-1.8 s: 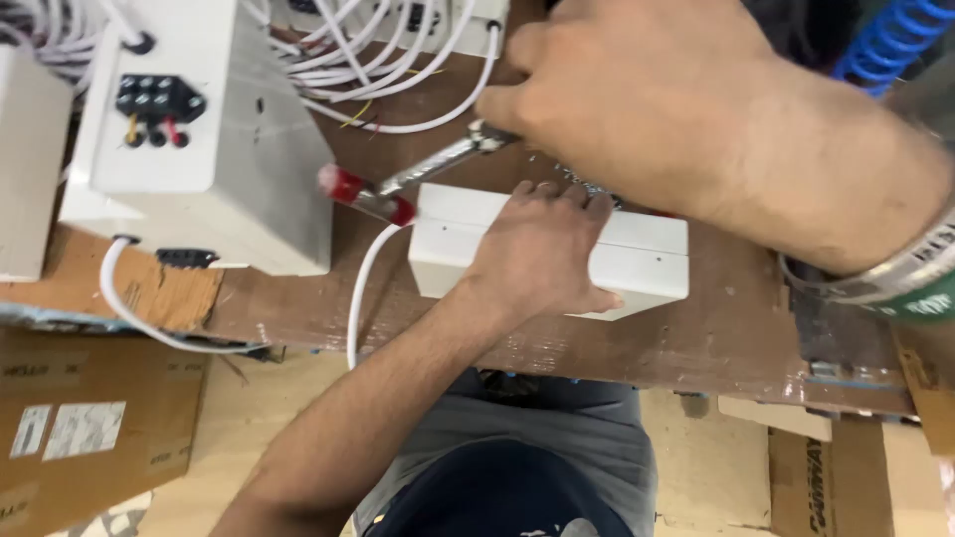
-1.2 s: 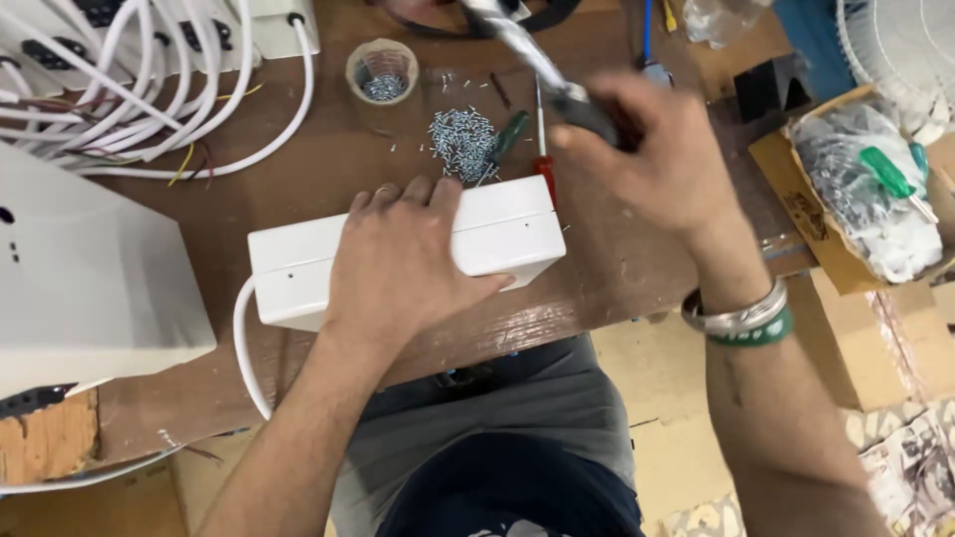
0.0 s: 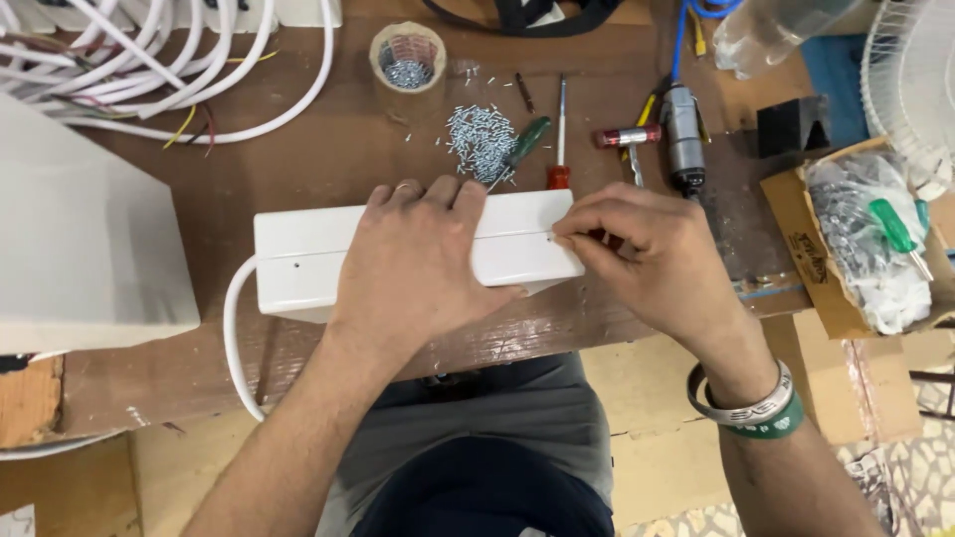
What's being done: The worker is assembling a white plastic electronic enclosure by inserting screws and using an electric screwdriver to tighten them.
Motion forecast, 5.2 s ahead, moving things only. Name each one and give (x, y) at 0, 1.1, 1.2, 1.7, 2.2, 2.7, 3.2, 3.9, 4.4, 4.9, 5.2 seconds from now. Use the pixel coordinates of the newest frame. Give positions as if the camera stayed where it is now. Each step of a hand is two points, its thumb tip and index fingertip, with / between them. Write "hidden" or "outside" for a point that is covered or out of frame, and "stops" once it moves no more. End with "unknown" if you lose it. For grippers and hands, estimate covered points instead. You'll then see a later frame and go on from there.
small silver screw: (552, 236) (544, 238) (544, 238) (542, 239) (542, 239) (542, 239) (529, 236) (535, 235) (531, 231) (541, 232) (530, 229)
left hand: (512, 288)/(461, 204) (509, 286)/(463, 196) (507, 287)/(462, 197) (538, 302)/(457, 208) (518, 293)/(486, 191) (539, 279)/(483, 198) (533, 284)/(485, 197) (526, 280)/(486, 190) (528, 283)/(490, 192) (527, 275)/(492, 196) (532, 282)/(489, 190)
right hand: (574, 247)/(561, 229) (571, 244)/(558, 230) (570, 246)/(557, 231) (512, 315)/(533, 181) (570, 206)/(527, 187) (545, 266)/(551, 226) (552, 247)/(539, 229) (541, 266)/(539, 223) (546, 239)/(546, 226) (533, 251)/(533, 206) (546, 241)/(543, 207)

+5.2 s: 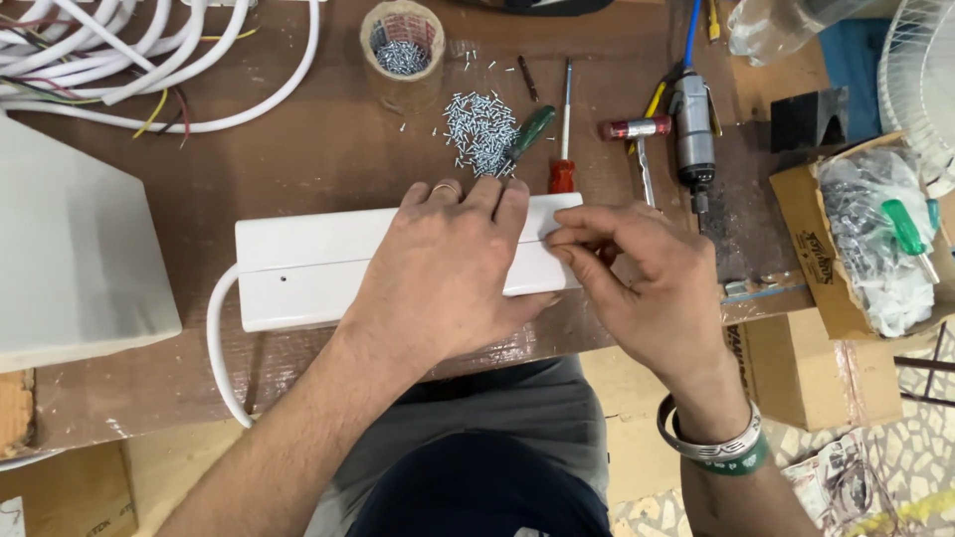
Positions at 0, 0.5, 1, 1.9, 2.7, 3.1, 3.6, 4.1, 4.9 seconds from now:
silver pneumatic screwdriver with blue hose: (694, 136) (694, 136) (709, 147) (846, 161) (953, 145) (852, 126) (780, 122) (801, 179) hidden
right hand: (561, 254)/(561, 218) (560, 252)/(586, 233) (669, 207)/(698, 192) (813, 166)/(759, 115) (770, 138)/(780, 75) (638, 144)/(666, 65) (596, 144)/(622, 69) (589, 223)/(571, 149) (615, 273)/(633, 197)

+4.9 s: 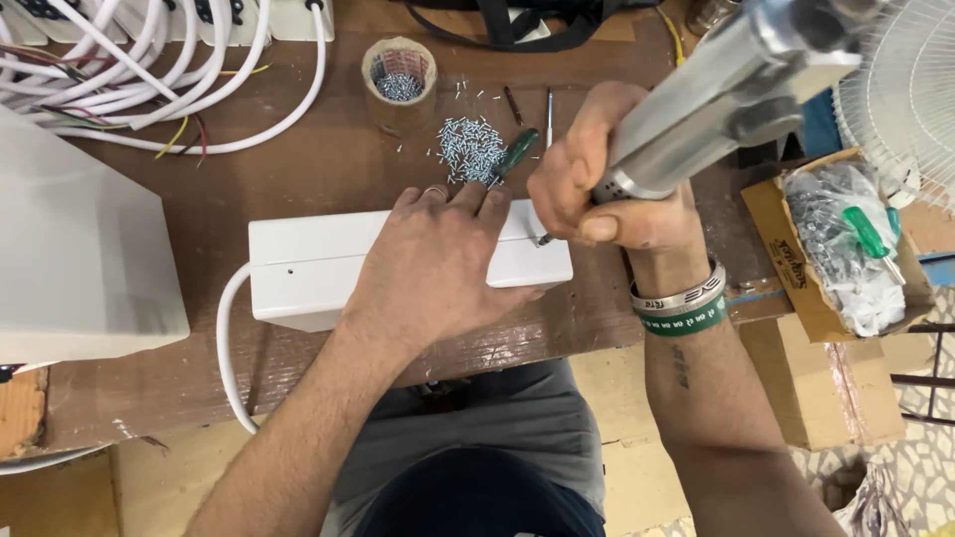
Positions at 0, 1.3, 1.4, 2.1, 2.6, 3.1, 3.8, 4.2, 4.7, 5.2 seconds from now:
white enclosure with cable: (410, 265) (411, 263) (412, 264) (407, 281) (427, 276) (412, 271) (372, 303) (367, 314) (358, 325) (304, 341)
silver pneumatic screwdriver with blue hose: (716, 104) (705, 138) (706, 152) (643, 200) (608, 242) (582, 273) (548, 315) stops
small silver screw: (537, 242) (536, 239) (539, 241) (529, 264) stops
left hand: (539, 288)/(484, 198) (533, 286)/(485, 192) (535, 284)/(485, 195) (502, 312)/(462, 208) (389, 316)/(312, 232) (372, 321)/(291, 229) (175, 298)/(234, 272) (184, 304)/(243, 287) (174, 356)/(241, 330) (167, 352)/(233, 340)
right hand: (588, 239)/(597, 173) (568, 240)/(598, 179) (567, 243)/(579, 167) (597, 208)/(627, 211) (581, 196)/(585, 172) (529, 160)/(532, 158) (536, 127)/(522, 109) (385, 165)/(367, 151) (348, 176)/(336, 168) (175, 259)/(177, 251)

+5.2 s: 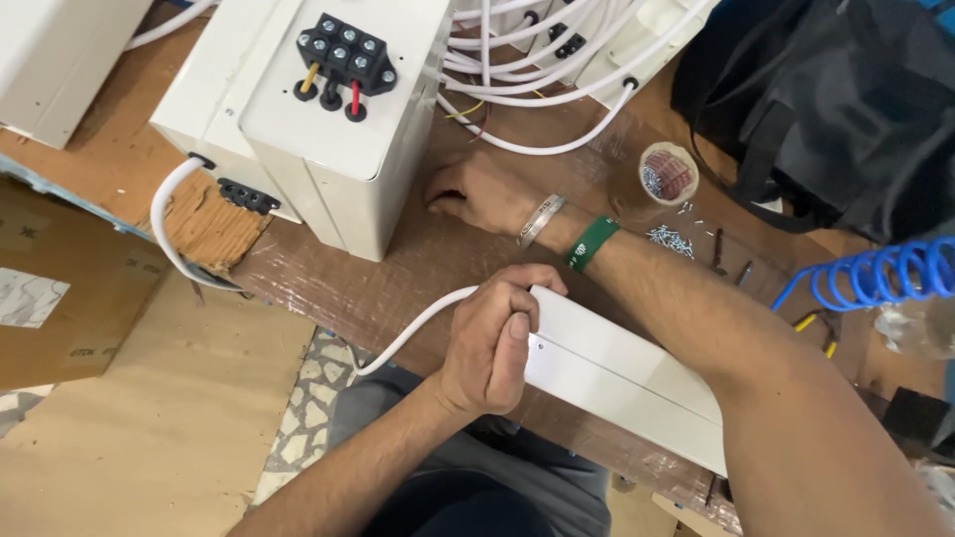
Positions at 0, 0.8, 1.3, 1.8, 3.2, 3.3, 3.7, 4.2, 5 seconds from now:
white enclosure with cable: (619, 380) (642, 367) (645, 372) (652, 364) (686, 365) stops
small silver screw: hidden (587, 301) (566, 322) (571, 322) (581, 313) (580, 313) (591, 320) (585, 319) (583, 317)
left hand: (514, 321)/(532, 333) (550, 288)/(553, 287) (560, 288)/(559, 281) (564, 289)/(558, 283) (573, 290)/(567, 288) (573, 291)/(567, 291) (575, 293)/(572, 288) stops
right hand: (430, 211)/(432, 205) (600, 314)/(591, 300) (577, 333)/(576, 321) (592, 334)/(577, 320) (592, 330)/(591, 316) (588, 331)/(590, 309) (603, 342)/(594, 305) stops

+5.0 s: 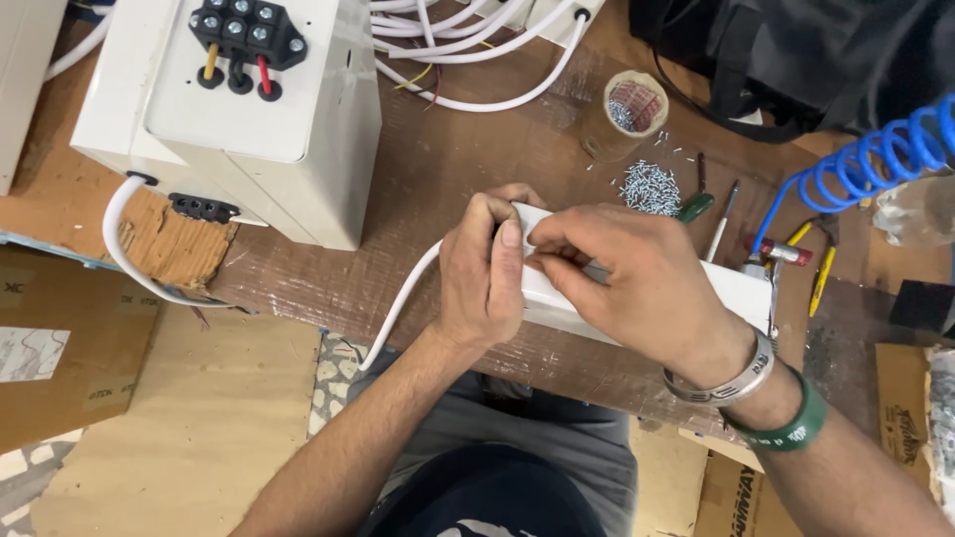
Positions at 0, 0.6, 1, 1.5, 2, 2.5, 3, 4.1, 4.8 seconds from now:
small silver screw: (530, 252) (526, 255) (535, 254) (525, 257) (532, 257) (525, 254) (539, 261) (525, 238) (519, 231)
left hand: (517, 229)/(521, 231) (514, 230)/(516, 230) (517, 231)/(519, 230) (514, 234)/(519, 233) (514, 232)/(518, 234) (508, 233)/(509, 241) (510, 230)/(513, 244) (504, 213)/(512, 213) (502, 204)/(511, 208)
right hand: (549, 271)/(538, 242) (544, 270)/(538, 247) (551, 275)/(534, 241) (547, 271)/(539, 244) (540, 285)/(542, 235) (543, 265)/(543, 247) (542, 275)/(548, 246) (536, 248)/(535, 234) (528, 236)/(528, 222)

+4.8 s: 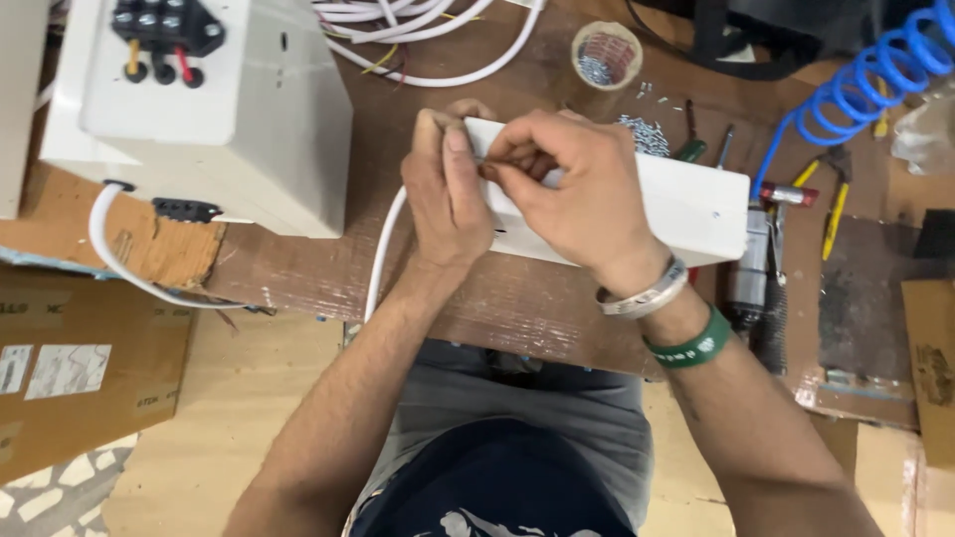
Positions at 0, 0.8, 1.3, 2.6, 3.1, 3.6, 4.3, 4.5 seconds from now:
white enclosure with cable: (609, 197) (611, 193) (610, 200) (617, 199) (593, 211) (573, 221) (601, 210) (592, 209)
silver pneumatic screwdriver with blue hose: (751, 268) (751, 268) (751, 268) (751, 268) (751, 268) (765, 273) (819, 227) (953, 211)
left hand: (460, 139)/(473, 144) (451, 127)/(473, 144) (453, 137)/(477, 155) (472, 143)/(486, 168) unknown
right hand: (493, 170)/(488, 153) (496, 163)/(489, 164) (492, 177)/(491, 168) (685, 385)/(657, 341) (867, 290)/(860, 271) (726, 281)/(785, 277) (832, 225)/(826, 193) outside/(951, 116)

